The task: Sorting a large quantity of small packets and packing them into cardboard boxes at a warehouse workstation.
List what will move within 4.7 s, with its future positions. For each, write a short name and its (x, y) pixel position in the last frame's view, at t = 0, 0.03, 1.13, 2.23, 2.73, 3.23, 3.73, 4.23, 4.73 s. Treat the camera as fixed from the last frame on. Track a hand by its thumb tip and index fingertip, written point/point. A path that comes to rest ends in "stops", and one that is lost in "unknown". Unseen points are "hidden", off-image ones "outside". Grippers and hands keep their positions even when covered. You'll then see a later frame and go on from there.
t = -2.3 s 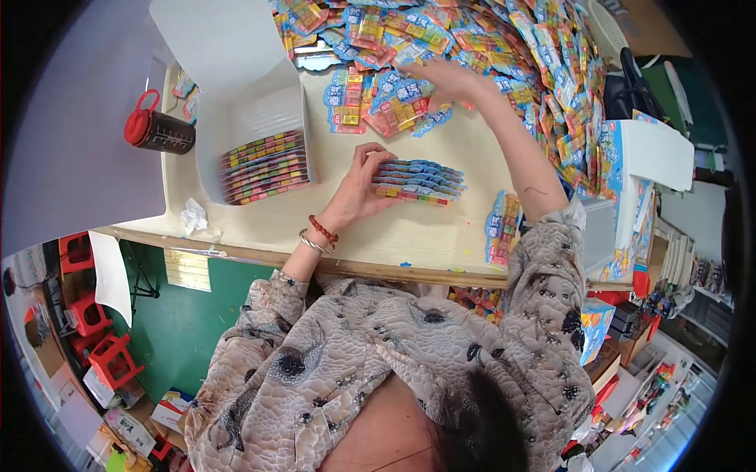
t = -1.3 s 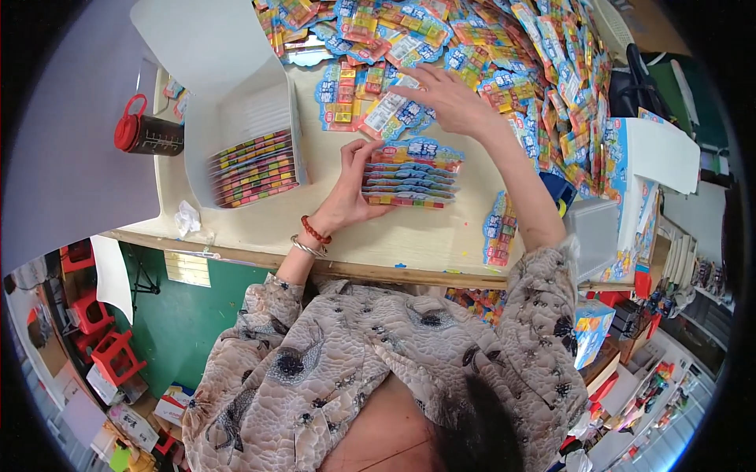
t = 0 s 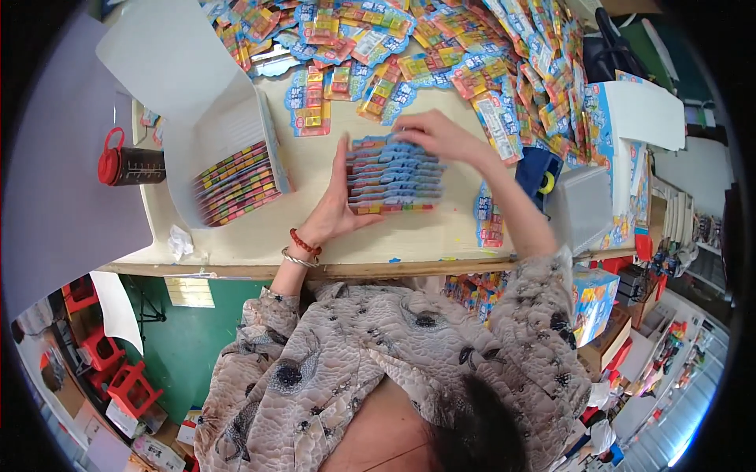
stack of candy packets: (395, 176) (397, 178) (401, 195) (388, 200) (387, 199) (386, 203) stops
colorful candy packet: (428, 67) (428, 67) (434, 109) hidden hidden hidden hidden hidden hidden
left hand: (387, 217)/(353, 140) (388, 219)/(354, 140) (383, 228)/(372, 156) (372, 232)/(341, 148) (374, 232)/(343, 148) (372, 237)/(340, 155) (372, 237)/(341, 157) (369, 238)/(344, 159) (371, 236)/(351, 164)
right hand: (407, 131)/(404, 126) (407, 137)/(402, 132) (451, 110)/(448, 85) (460, 198)/(444, 161) (432, 209)/(431, 170) (432, 201)/(440, 169) (432, 203)/(437, 173) (414, 263)/(429, 174) (408, 240)/(422, 181)

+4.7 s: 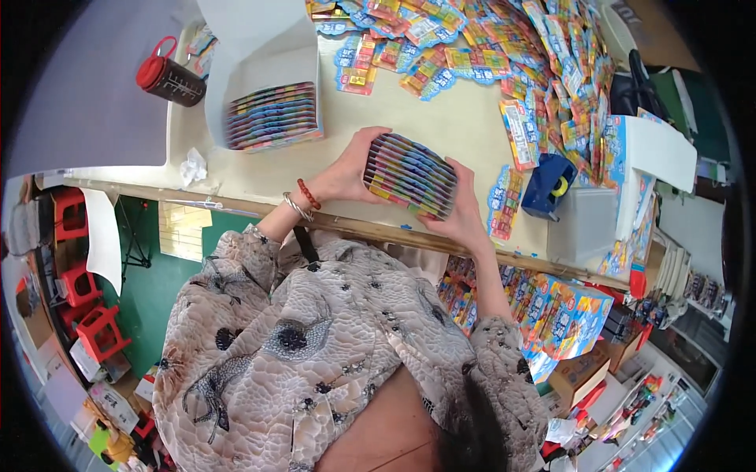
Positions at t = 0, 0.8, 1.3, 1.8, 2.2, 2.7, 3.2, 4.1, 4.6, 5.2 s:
stack of candy packets: (410, 176) (278, 49) (282, 55) (286, 60) (287, 64) (284, 65) hidden hidden hidden hidden
blue printed cardboard box: (265, 94) (265, 94) (265, 94) (265, 94) (265, 94) (265, 94) (301, 98) (411, 148) stops
left hand: (390, 202)/(389, 128) (270, 83)/(240, 24) (282, 89)/(259, 31) (279, 76)/(266, 31) (264, 63)/(261, 39) (249, 64)/(258, 54) (252, 98)/(261, 78) (455, 142)/(464, 107) (457, 142)/(460, 100) (381, 95)/(380, 98)
right hand: (424, 215)/(450, 160) (309, 76)/(305, 12) (293, 71)/(294, 15) (293, 77)/(308, 28) (313, 40)/(307, 32) (309, 41)/(304, 40) (385, 69)/(391, 50) (466, 114)/(466, 113) (460, 80)/(450, 68) (455, 97)/(444, 82)

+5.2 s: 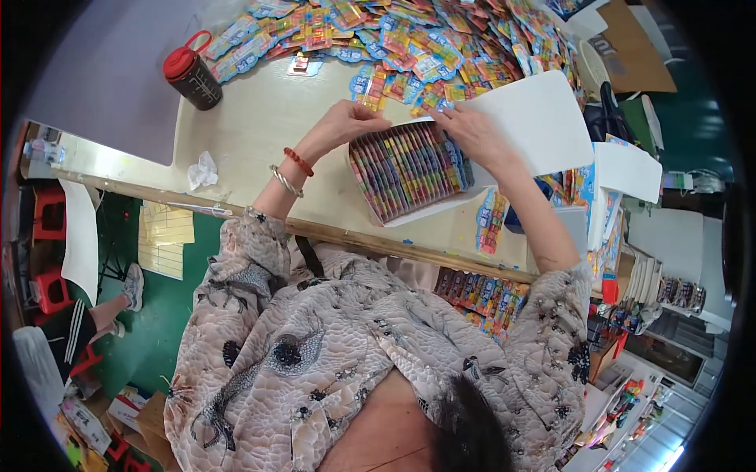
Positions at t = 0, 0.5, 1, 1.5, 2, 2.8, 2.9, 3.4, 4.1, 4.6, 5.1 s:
blue printed cardboard box: (413, 169) (419, 172) (410, 168) (405, 162) (407, 163) (422, 168) (422, 167) (426, 160) (433, 159) stops
left hand: (384, 120)/(380, 123) (381, 138)/(385, 126) (376, 141)/(384, 116) (386, 223)/(411, 203) (389, 226)/(403, 202) (449, 120)/(438, 94) (450, 119)/(439, 95) (436, 102)/(437, 88) (389, 165)/(398, 127) (381, 165)/(407, 144) (370, 180)/(389, 167)
right hand: (446, 124)/(437, 111) (435, 125)/(440, 118) (462, 174)/(454, 156) (438, 191)/(442, 190) (447, 184)/(486, 189) (468, 136)/(470, 130) (467, 136)/(470, 129) (486, 139)/(488, 127) (449, 212)/(470, 187) (442, 219)/(461, 189) (432, 226)/(440, 210)

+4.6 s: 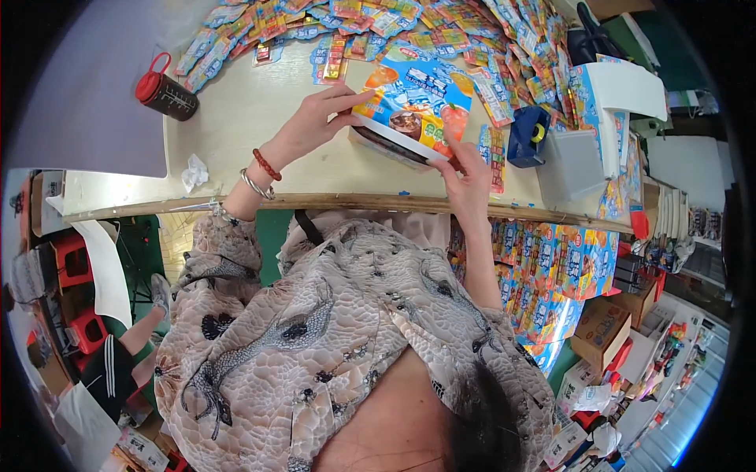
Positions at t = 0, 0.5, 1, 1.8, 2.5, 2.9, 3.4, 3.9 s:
blue printed cardboard box: (413, 106) (412, 110) (416, 107) (422, 112) (430, 109) (430, 111) (426, 112) (424, 112)
piece of clear tape: hidden hidden hidden (543, 157) (510, 176) (431, 158) (418, 167) (419, 167)
left hand: (357, 123)/(376, 96) (352, 141)/(366, 123) (379, 154)/(404, 143) (402, 165)/(420, 151) (416, 164)/(431, 144) (405, 165)/(434, 150) (411, 167)/(430, 154) (421, 169)/(429, 154)
right hand: (434, 163)/(444, 128) (427, 174)/(430, 155) (419, 174)/(423, 158) (547, 160)/(541, 162) (513, 168)/(509, 170) (439, 159)/(425, 163) (423, 179)/(414, 179) (423, 178)/(414, 177)

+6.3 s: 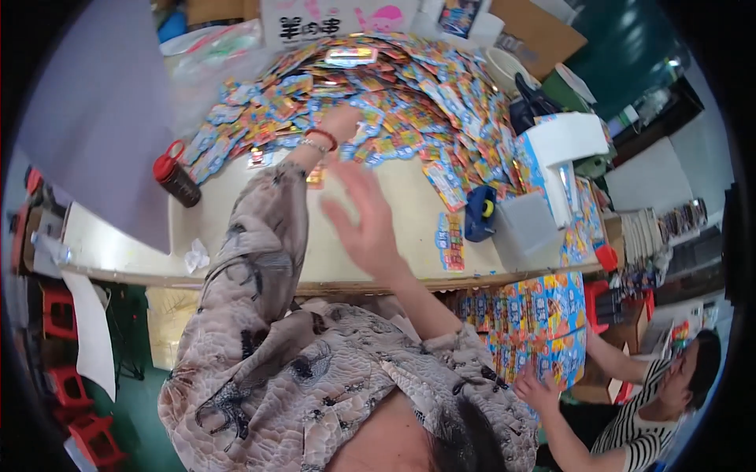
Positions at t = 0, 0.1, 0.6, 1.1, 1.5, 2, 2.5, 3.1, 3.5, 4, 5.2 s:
blue printed cardboard box: (546, 159) (546, 159) (546, 159) (546, 159) (546, 159) (551, 160) (544, 158) (492, 92) (334, 143) (350, 193) (371, 203)
left hand: (365, 128)/(367, 124) (347, 115)/(348, 112) (292, 113)/(292, 112) (200, 107)/(202, 108) (212, 115)/(216, 109) (292, 122)/(295, 118) (346, 159)/(351, 158) (384, 163)/(369, 140) (331, 170)/(310, 159) (292, 199)/(299, 186) (359, 258)/(351, 248)
right hand: (347, 201)/(348, 172) (328, 164)/(334, 136) (261, 173)/(270, 171) (183, 284)/(190, 273) (232, 297)/(236, 295) (536, 181)/(541, 174) (540, 188)/(544, 183) (509, 131)/(512, 131) (361, 188)/(366, 181) (411, 181)/(411, 172) (405, 207)/(406, 197)

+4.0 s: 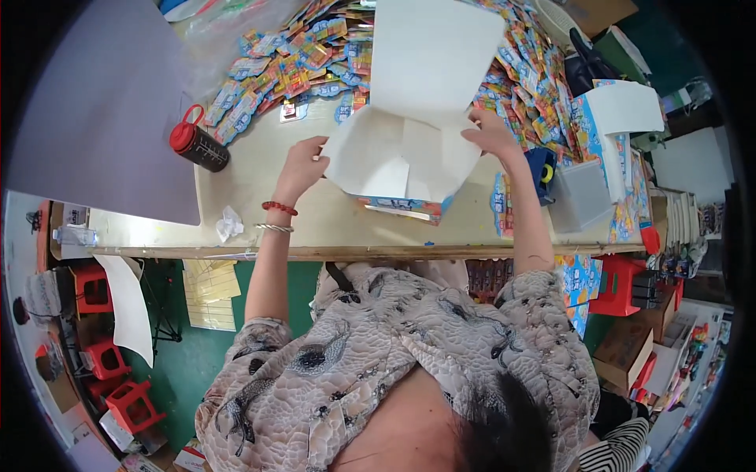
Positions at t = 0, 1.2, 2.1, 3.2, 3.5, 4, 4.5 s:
blue printed cardboard box: (402, 159) (424, 166) (429, 163) (423, 162) (424, 165) (421, 166) (415, 159)
clear plastic sheet: (580, 196) (580, 196) (580, 197) (582, 196) (581, 198) (595, 120) (408, 173)
left hand: (329, 156)/(336, 141) (404, 217)/(396, 206) (385, 228)/(422, 192) (387, 231)/(424, 193) (386, 229)/(424, 193) (393, 222)/(423, 189) (406, 251)/(413, 224)
right hand: (462, 135)/(462, 124) (459, 166)/(459, 154) (574, 206)/(574, 210) (576, 210)/(578, 210) (597, 200)/(599, 202) (643, 168)/(646, 158) (430, 129)/(425, 124)

